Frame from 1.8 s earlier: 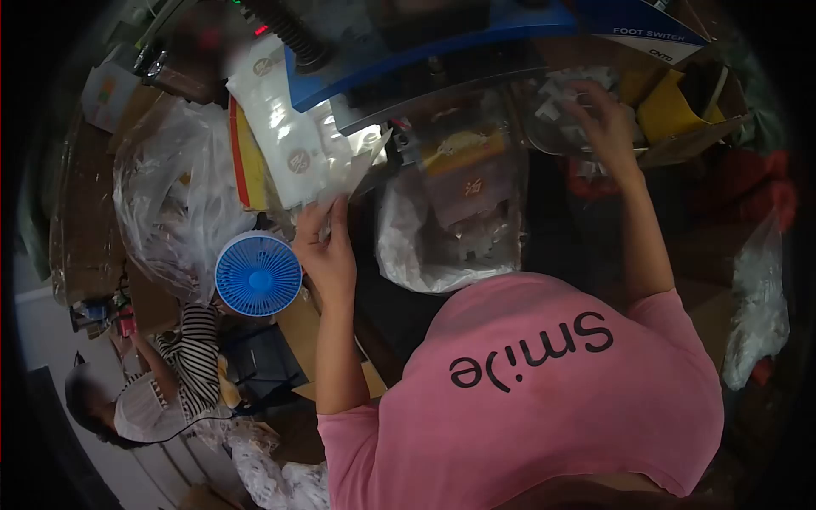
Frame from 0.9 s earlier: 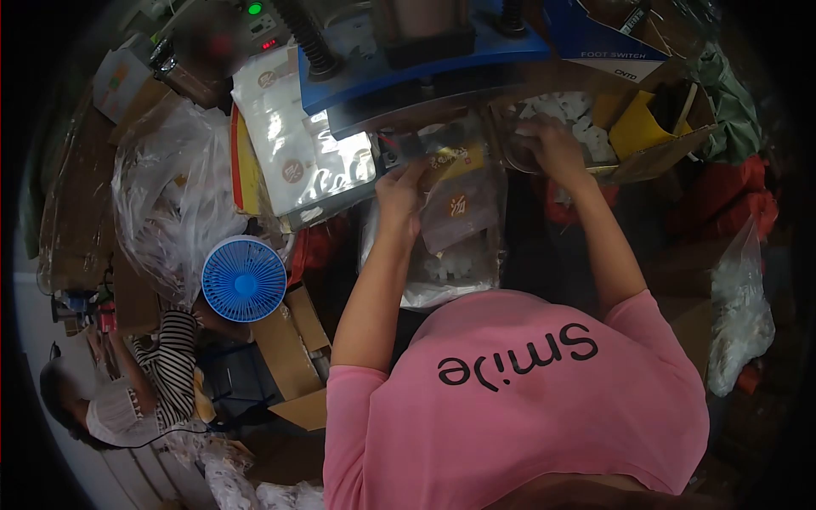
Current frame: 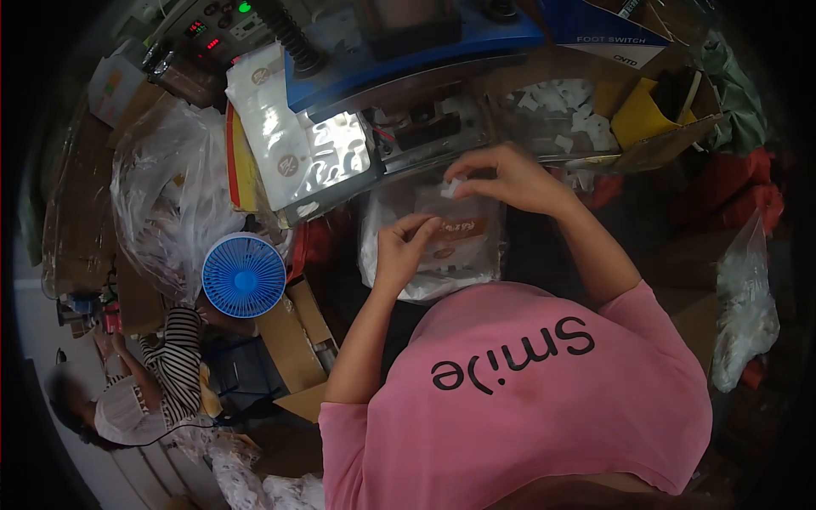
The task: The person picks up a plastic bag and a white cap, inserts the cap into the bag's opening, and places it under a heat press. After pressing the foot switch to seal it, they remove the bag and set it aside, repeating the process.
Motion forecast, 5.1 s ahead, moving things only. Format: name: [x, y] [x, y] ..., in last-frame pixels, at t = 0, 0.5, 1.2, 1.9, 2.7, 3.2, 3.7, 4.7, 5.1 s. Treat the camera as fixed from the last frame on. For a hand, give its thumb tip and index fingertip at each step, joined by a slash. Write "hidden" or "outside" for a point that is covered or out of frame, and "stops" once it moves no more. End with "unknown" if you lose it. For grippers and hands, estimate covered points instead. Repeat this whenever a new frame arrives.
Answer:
clear printed plastic pouch: [449, 229] [450, 178] [447, 175] hidden hidden hidden hidden hidden hidden
clear printed plastic pouch: [315, 159] [315, 159] [398, 187] [455, 176] [449, 179] hidden hidden hidden hidden
clear printed plastic pouch: hidden hidden hidden [319, 168] [396, 189] [453, 191] [447, 169] hidden hidden
clear printed plastic pouch: hidden hidden hidden hidden hidden [313, 152] [316, 157] [448, 185] [440, 170]
white spout cap: hidden hidden [487, 146] [428, 119] [424, 123] hidden hidden hidden hidden
white spout cap: hidden hidden hidden hidden [472, 156] [429, 123] hidden hidden hidden
left hand: [438, 224]/[439, 219] [419, 144]/[427, 154] [388, 213]/[390, 208] [422, 149]/[430, 155] [397, 211]/[397, 208] [428, 165]/[431, 169] [363, 173]/[330, 150] [419, 163]/[422, 167] [378, 141]/[370, 138]
right hand: [463, 200]/[451, 182] [559, 150]/[565, 141] [492, 156]/[489, 139] [530, 111]/[531, 98] [480, 156]/[474, 141] [523, 114]/[526, 93] [537, 121]/[536, 113] [506, 116]/[509, 100] [517, 129]/[510, 115]

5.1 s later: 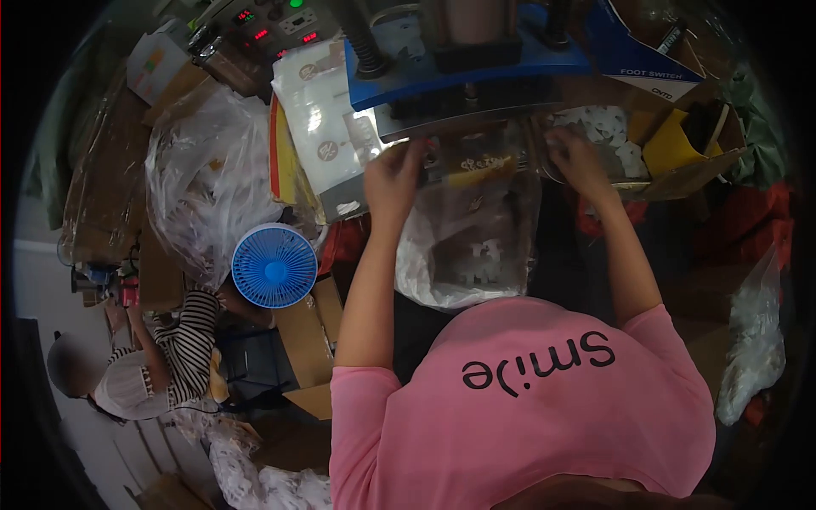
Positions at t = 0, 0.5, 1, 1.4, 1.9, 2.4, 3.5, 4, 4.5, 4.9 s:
clear printed plastic pouch: hidden [414, 191] [486, 233] [492, 187] [486, 185] hidden hidden hidden hidden hidden
clear printed plastic pouch: hidden hidden hidden hidden [366, 166] [467, 224] [485, 183] hidden hidden hidden
clear printed plastic pouch: hidden hidden hidden hidden hidden [369, 163] [360, 178] [479, 236] [492, 190] [487, 185]
clear printed plastic pouch: hidden hidden hidden hidden hidden hidden hidden hidden [359, 150] [373, 175]
white spout cap: hidden [542, 149] [497, 186] [471, 128] hidden hidden hidden hidden hidden hidden
left hand: [426, 149]/[417, 145] [405, 210]/[403, 205] [463, 225]/[464, 220] [456, 167]/[460, 168] [412, 200]/[375, 167] [467, 234]/[463, 230] [371, 212]/[367, 196] [477, 232]/[476, 230] [468, 159]/[473, 162] [401, 212]/[376, 181]
right hand: [555, 150]/[549, 136] [550, 154]/[552, 137] [505, 194]/[502, 177] [562, 131]/[564, 114] [562, 129]/[558, 117] [510, 203]/[505, 186] [582, 134]/[575, 130] [495, 203]/[485, 191] [561, 131]/[566, 122] [560, 135]/[559, 122]

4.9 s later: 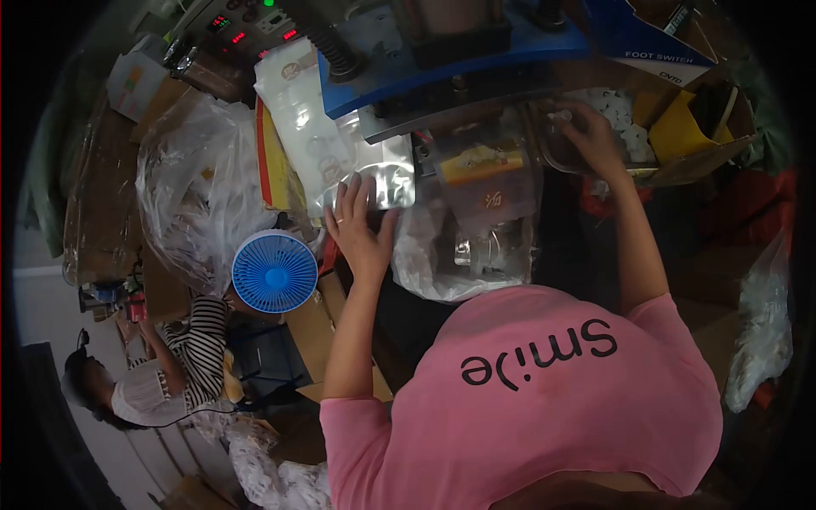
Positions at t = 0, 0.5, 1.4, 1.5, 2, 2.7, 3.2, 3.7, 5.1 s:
clear printed plastic pouch: [363, 176] [482, 230] [484, 175] [484, 175] hidden hidden hidden hidden hidden
clear printed plastic pouch: hidden [365, 168] [364, 172] [372, 187] [479, 235] [479, 223] [493, 183] [486, 179] hidden
clear printed plastic pouch: hidden hidden hidden hidden hidden hidden hidden [371, 184] [494, 185]
white spout cap: [560, 117] [495, 198] hidden hidden hidden hidden hidden hidden hidden
white spout cap: hidden hidden [576, 136] [574, 133] [488, 203] [484, 180] hidden hidden hidden
left hand: [396, 211]/[367, 181] [472, 232]/[473, 228] [395, 204]/[363, 172] [379, 219]/[369, 199] [464, 235]/[463, 230] [466, 219]/[468, 217] [461, 160]/[466, 162] [390, 210]/[370, 184] [466, 157]/[469, 160]
right hand: [560, 121]/[559, 107] [506, 202]/[497, 180] [577, 141]/[577, 131] [573, 134]/[573, 125] [493, 213]/[491, 196] [485, 188]/[480, 172] [583, 126]/[583, 111] [569, 122]/[564, 116] [602, 139]/[604, 122]

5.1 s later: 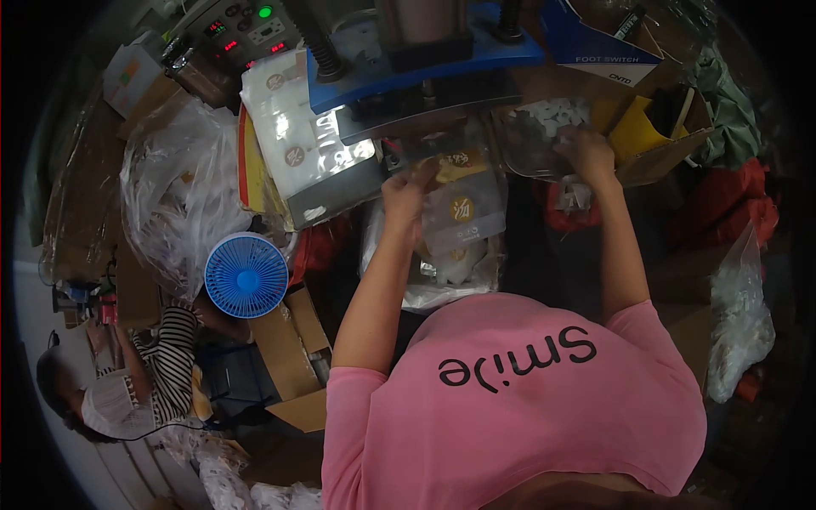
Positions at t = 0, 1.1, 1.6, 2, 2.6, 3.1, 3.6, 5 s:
clear printed plastic pouch: hidden [436, 217] [450, 231] [462, 184] [449, 183] hidden hidden hidden
clear printed plastic pouch: hidden [330, 164] [330, 164] [330, 164] [335, 176] [446, 236] [456, 186] hidden
white spout cap: hidden [546, 148] [462, 188] [435, 129] hidden hidden hidden hidden
white spout cap: hidden hidden hidden hidden [539, 126] [458, 199] [432, 128] hidden
left hand: [433, 161]/[436, 166] [427, 217]/[429, 217] [446, 227]/[448, 225] [432, 155]/[438, 171] [333, 206]/[334, 204] [432, 236]/[431, 230] [427, 164]/[433, 170] [433, 173]/[437, 178]
right hand: [562, 146]/[564, 130] [543, 162]/[536, 143] [470, 196]/[459, 179] [532, 127]/[532, 112] [542, 130]/[538, 113] [467, 208]/[451, 186] [560, 130]/[563, 117] [514, 123]/[518, 113]

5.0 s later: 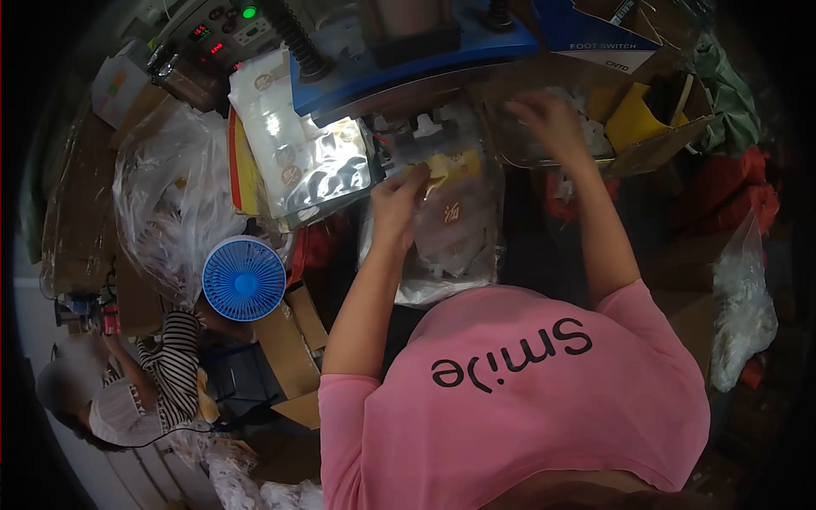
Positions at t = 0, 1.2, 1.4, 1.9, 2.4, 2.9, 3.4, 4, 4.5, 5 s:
clear printed plastic pouch: [319, 170] [445, 223] [452, 186] [445, 177] hidden hidden hidden hidden hidden hidden
clear printed plastic pouch: hidden hidden hidden [324, 171] [427, 208] [453, 184] [446, 179] hidden hidden hidden
clear printed plastic pouch: hidden hidden hidden hidden hidden hidden [318, 158] [438, 221] [451, 182] [441, 176]
white spout cap: hidden [439, 163] [425, 125] hidden hidden hidden hidden hidden hidden hidden
white spout cap: hidden hidden hidden [527, 118] [471, 175] [425, 123] hidden hidden hidden hidden
white spout cap: hidden hidden hidden hidden hidden hidden [518, 122] [447, 183] hidden hidden
left hand: [426, 168]/[430, 173] [429, 206]/[431, 208] [422, 160]/[431, 171] [363, 198]/[327, 165] [413, 218]/[413, 213] [423, 160]/[428, 165] [356, 188]/[323, 158] [428, 218]/[432, 213] [420, 158]/[423, 165] [349, 219]/[344, 194]
right hand: [508, 114]/[512, 103] [456, 169]/[452, 152] [522, 111]/[532, 98] [535, 124]/[529, 107] [481, 179]/[471, 166] [513, 124]/[510, 107] [516, 131]/[514, 117] [456, 187]/[443, 177] [542, 113]/[546, 102] [540, 117]/[536, 107]

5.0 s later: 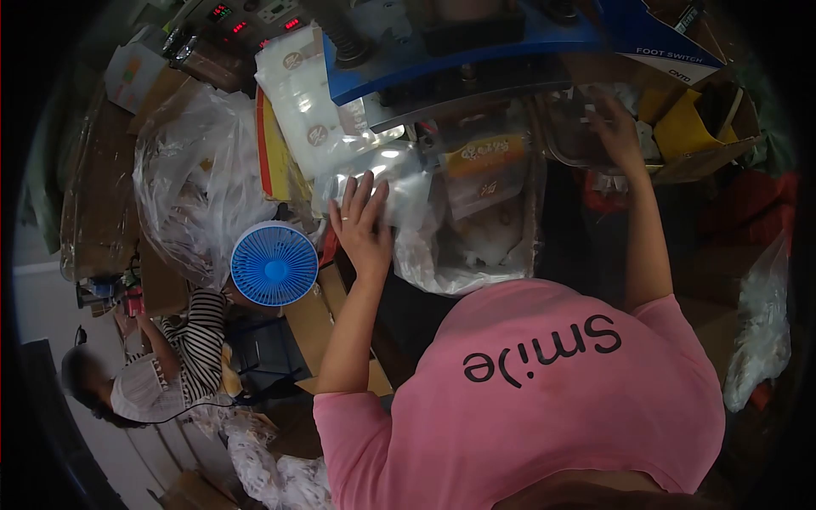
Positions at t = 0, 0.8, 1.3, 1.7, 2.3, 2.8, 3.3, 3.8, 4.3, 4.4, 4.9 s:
clear printed plastic pouch: [374, 182] [479, 220] [495, 181] [490, 170] hidden hidden hidden hidden hidden hidden hidden
clear printed plastic pouch: hidden hidden hidden [371, 166] [472, 220] [502, 210] [498, 186] [498, 186] hidden hidden hidden
clear printed plastic pouch: hidden hidden hidden hidden [353, 152] [353, 152] [353, 152] [444, 193] [496, 183] [498, 174] [493, 172]
clear printed plastic pouch: hidden hidden hidden hidden hidden hidden hidden hidden [345, 130] [345, 130] [360, 168]
white spout cap: [589, 113] [488, 175] hidden hidden hidden hidden hidden hidden hidden hidden hidden
white spout cap: hidden hidden hidden [588, 114] [545, 142] [478, 129] [478, 128] [478, 126] hidden hidden hidden
white spout cap: hidden hidden hidden hidden hidden hidden hidden [510, 172] [471, 116] [469, 113] hidden
left hand: [387, 208]/[382, 182] [475, 215]/[474, 214] [471, 149]/[476, 157] [395, 204]/[370, 172] [462, 210]/[458, 206] [470, 170]/[473, 173] [411, 150]/[383, 130] [442, 215]/[443, 207] [469, 154]/[474, 160] [465, 143]/[473, 151] [380, 196]/[355, 176]
right hand: [590, 112]/[585, 101] [496, 180]/[489, 164] [585, 120]/[584, 102] [590, 117]/[589, 96] [545, 146]/[542, 135] [524, 125]/[521, 103] [563, 118]/[559, 103] [521, 177]/[513, 156] [589, 123]/[591, 107] [614, 138]/[617, 130] [582, 145]/[577, 129]

